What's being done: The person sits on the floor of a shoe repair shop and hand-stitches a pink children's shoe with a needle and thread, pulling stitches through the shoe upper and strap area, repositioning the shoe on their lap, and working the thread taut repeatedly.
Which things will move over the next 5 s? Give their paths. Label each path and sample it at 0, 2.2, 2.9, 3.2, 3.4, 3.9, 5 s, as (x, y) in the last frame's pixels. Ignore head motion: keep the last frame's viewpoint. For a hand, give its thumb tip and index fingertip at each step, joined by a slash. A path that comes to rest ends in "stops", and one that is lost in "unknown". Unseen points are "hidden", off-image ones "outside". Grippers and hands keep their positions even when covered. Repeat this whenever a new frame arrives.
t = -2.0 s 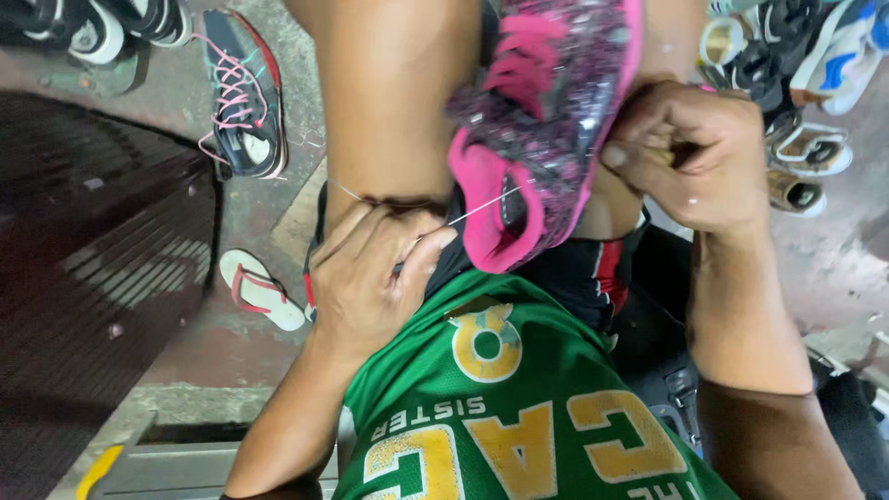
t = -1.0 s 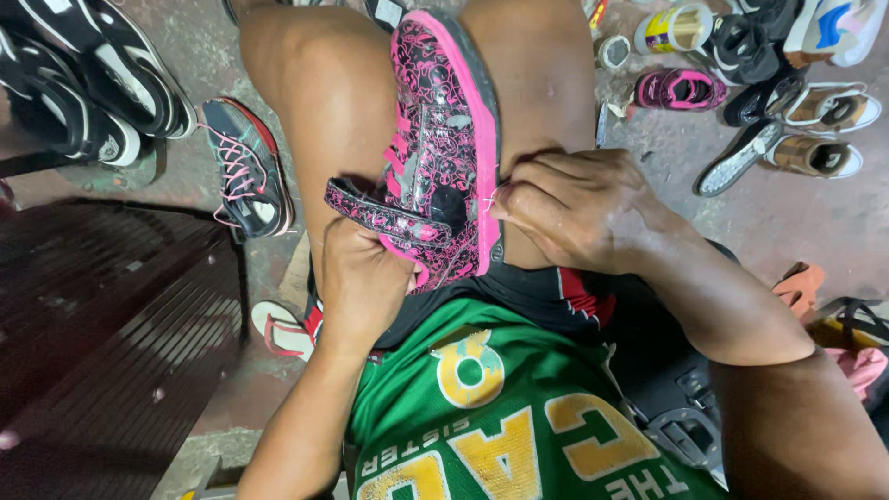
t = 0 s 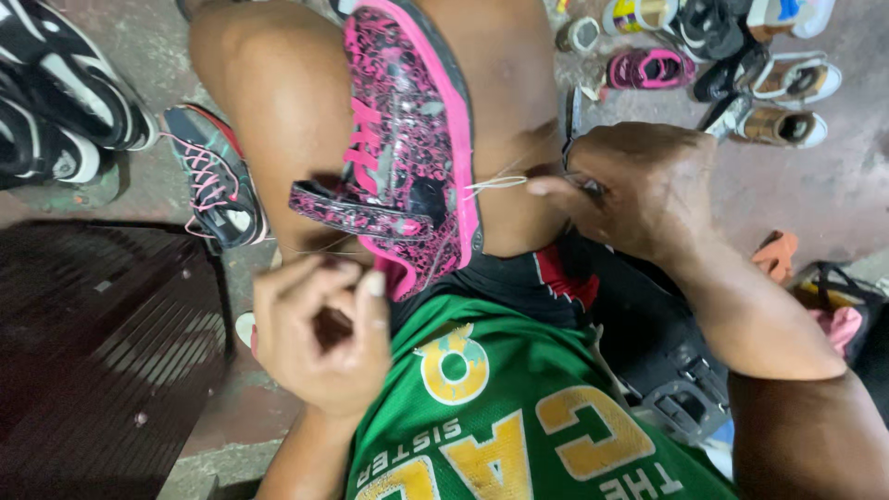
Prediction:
pink and black patterned shoe with strap: (410, 153) (431, 137) (412, 160) (405, 160) (415, 158) (415, 162) (405, 152)
stitching awl with yellow handle: (583, 185) hidden (520, 222) (503, 208) (511, 207) (520, 206) hidden
white thread: (496, 183) (516, 232) (370, 267) (303, 278) (333, 264) (359, 236) (284, 263)
left hand: (381, 260)/(362, 255) (532, 259)/(483, 151) (363, 274)/(338, 305) (242, 283)/(236, 331) (295, 272)/(281, 266) (386, 250)/(367, 281) (442, 265)/(388, 261)

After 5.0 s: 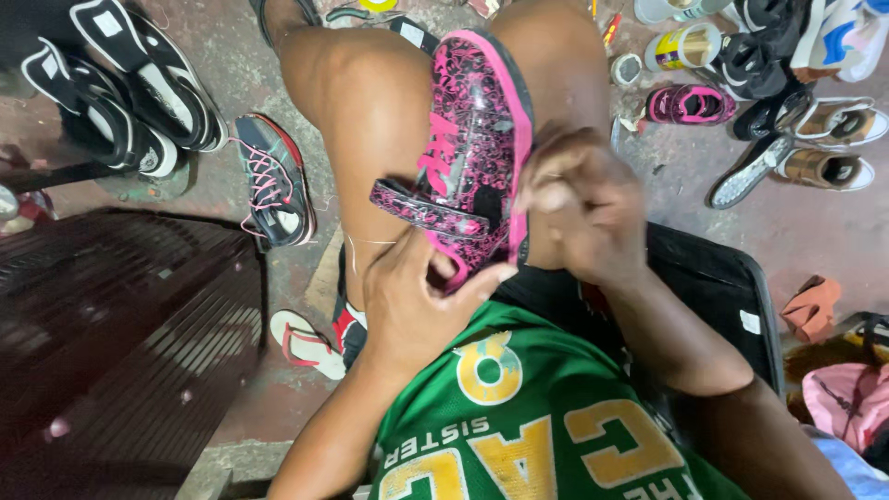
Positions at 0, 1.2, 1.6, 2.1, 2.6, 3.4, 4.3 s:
pink and black patterned shoe with strap: (472, 160) (479, 145) (466, 133) (477, 154) (479, 162) (481, 157) (479, 154)
stitching awl with yellow handle: hidden (539, 194) (514, 187) (572, 184) (584, 188) (534, 192) (536, 188)
white thread: (356, 250) (583, 166) (583, 166) (357, 249) (417, 265) (369, 225) (360, 230)
left hand: (496, 264)/(448, 256) (487, 234)/(474, 234) (480, 223)/(469, 216) (295, 262)/(297, 261) (395, 283)/(387, 278) (446, 229)/(455, 250) (446, 246)/(455, 256)
right hand: (545, 176)/(546, 185) (566, 205)/(542, 184) (525, 182)/(525, 178) (535, 188)/(533, 175) (551, 186)/(547, 179) (544, 199)/(540, 189) (528, 207)/(564, 182)

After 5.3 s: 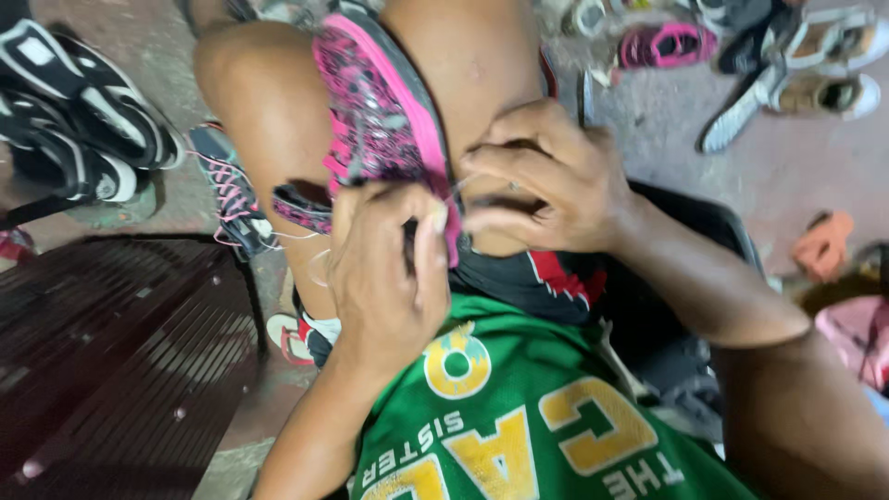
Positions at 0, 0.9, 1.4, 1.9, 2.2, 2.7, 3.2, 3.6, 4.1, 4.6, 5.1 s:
pink and black patterned shoe with strap: (386, 132) (363, 140) (384, 160) (384, 160) (384, 160) (386, 164) (391, 168) (392, 161) (385, 158) (375, 158) (387, 147)
stitching awl with yellow handle: (514, 192) (539, 189) (556, 187) (534, 189) (512, 195) (474, 201) (493, 203) (496, 191) (457, 187) (462, 181) (468, 175)
white thread: (458, 187) (465, 192) (438, 205) (354, 250) (343, 260) (332, 267) (336, 242) (315, 227) (325, 238) (316, 234) (302, 251)
left hand: (440, 217)/(435, 199) (493, 259)/(399, 149) (362, 266)/(319, 232) (323, 263)/(318, 279) (303, 281)/(308, 285) (314, 303)/(281, 299) (329, 268)/(286, 249) (328, 245)/(326, 273) (353, 249)/(331, 283) (346, 264)/(328, 265) (420, 233)/(408, 242)
right hand: (478, 216)/(493, 175) outside (554, 184)/(526, 144) (521, 189)/(520, 181) (512, 196)/(513, 192) (421, 246)/(442, 152) (464, 256)/(480, 126) (462, 226)/(482, 157) (419, 196)/(440, 202) (454, 176)/(456, 133) (496, 183)/(479, 167)

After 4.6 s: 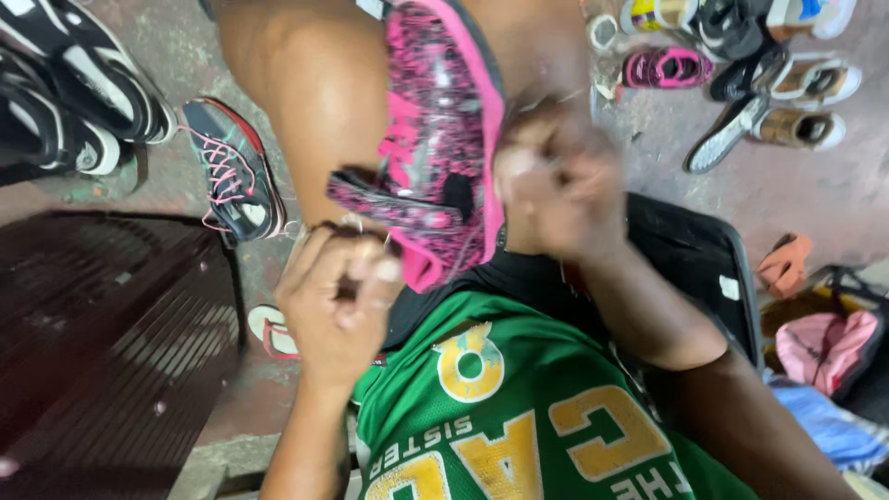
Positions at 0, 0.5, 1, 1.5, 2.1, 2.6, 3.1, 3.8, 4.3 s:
pink and black patterned shoe with strap: (442, 146) (442, 137) (438, 138) (431, 131) (496, 136) (470, 148) (459, 142) (456, 147) (447, 149)
stitching awl with yellow handle: (527, 176) (530, 171) (537, 183) (487, 162) (607, 148) (547, 169) (533, 168) (527, 180) (610, 154)
white thread: (350, 222) (333, 239) (333, 239) (333, 239) (362, 250) (406, 256) (332, 225) (448, 189) (531, 163)
left hand: (398, 254)/(377, 254) (474, 227)/(461, 235) (471, 229)/(459, 235) (456, 219)/(445, 227) (216, 274)/(194, 276) (379, 271)/(385, 262) (440, 214)/(450, 241) (439, 224)/(443, 244) (403, 260)/(403, 242)
right hand: (535, 170)/(538, 127) (558, 182)/(543, 164) (550, 185)/(523, 162) (490, 152)/(503, 153) (555, 146)/(571, 135) (560, 167)/(548, 162) (544, 184)/(537, 163) (529, 195)/(545, 175) (570, 157)/(640, 154)

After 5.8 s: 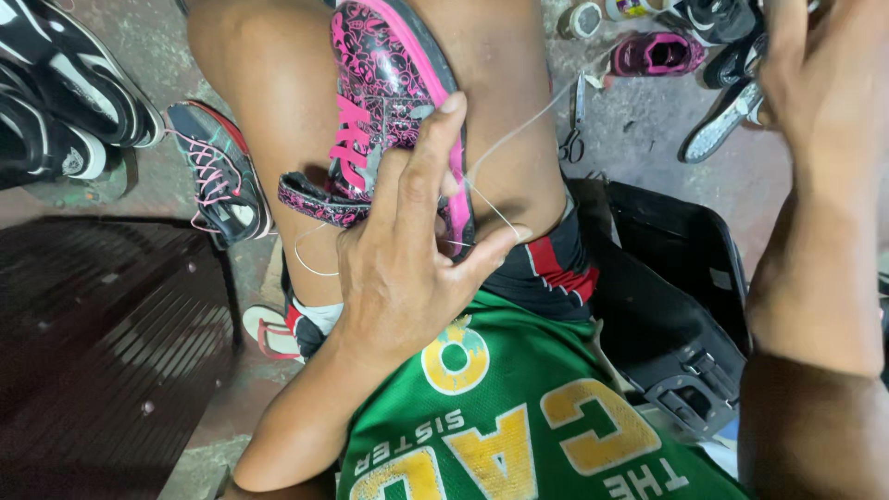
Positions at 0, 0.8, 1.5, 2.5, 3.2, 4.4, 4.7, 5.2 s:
pink and black patterned shoe with strap: (389, 118) (407, 139) (404, 149) (402, 144) (391, 139) (394, 133) (396, 130) (388, 116)
stitching awl with yellow handle: hidden (513, 181) (501, 180) (521, 173) (448, 181) (540, 181) (537, 182) (529, 161)
white thread: (486, 167) (361, 261) (288, 202) (335, 253) (351, 255) (290, 257) stops
left hand: (525, 239)/(443, 103) (317, 267)/(306, 308) (366, 258)/(322, 239) (286, 260)/(275, 299) (322, 263)/(298, 291) (424, 221)/(417, 237) (423, 222)/(416, 233) (421, 215)/(411, 218)
right hand: (693, 62)/(683, 45) (444, 225)/(484, 121) (429, 208)/(469, 115) (492, 188)/(503, 156) (405, 165)/(429, 168) (505, 165)/(478, 143) (508, 165)/(477, 143) (451, 143)/(460, 135)

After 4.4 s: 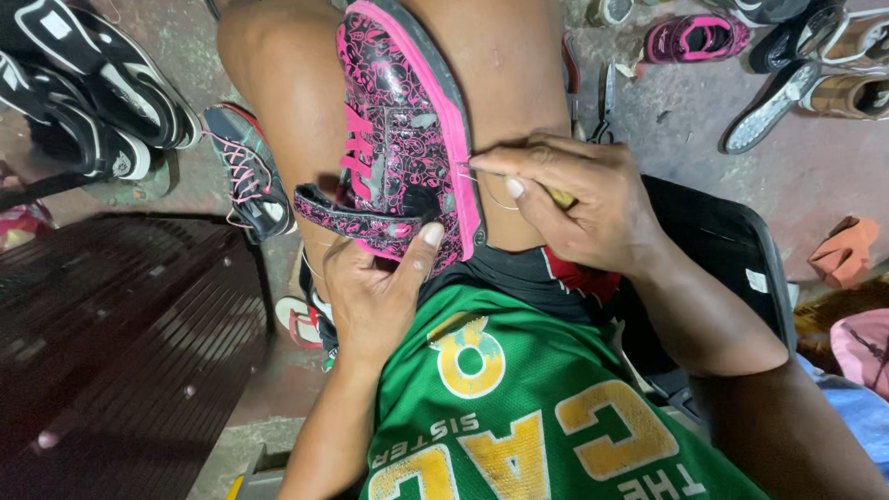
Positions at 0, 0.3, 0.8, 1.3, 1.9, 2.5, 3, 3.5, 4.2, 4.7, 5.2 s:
pink and black patterned shoe with strap: (406, 142) (408, 139) (398, 127) (422, 138) (429, 150) (419, 154) (408, 150) (410, 156) (413, 141) (413, 141) (401, 133)
stitching awl with yellow handle: (549, 192) (545, 194) (538, 171) (531, 150) (550, 159) (493, 165) (477, 160) (481, 173) (589, 169) (559, 178) (521, 212)
white thread: (486, 192) (486, 192) (486, 192) (321, 253) (357, 278) (298, 224) (292, 217) (297, 222) (502, 170) (492, 179) (466, 232)
left hand: (434, 229)/(428, 245) (433, 231)/(427, 241) (431, 224)/(422, 226) (191, 284)/(193, 288) (309, 284)/(340, 288) (391, 233)/(407, 225) (412, 225)/(422, 234) (414, 240)/(420, 238) (418, 274)/(405, 265) (459, 193)/(456, 177) (514, 248)/(479, 129)
right hand: (514, 175)/(486, 154) (516, 176)/(484, 155) (458, 155)/(467, 148) (496, 152)/(496, 140) (512, 151)/(510, 151) (497, 174)/(488, 155) (477, 174)/(476, 155) (480, 184)/(489, 167) (538, 173)/(612, 160) (504, 219)/(524, 171) (515, 219)/(514, 200)

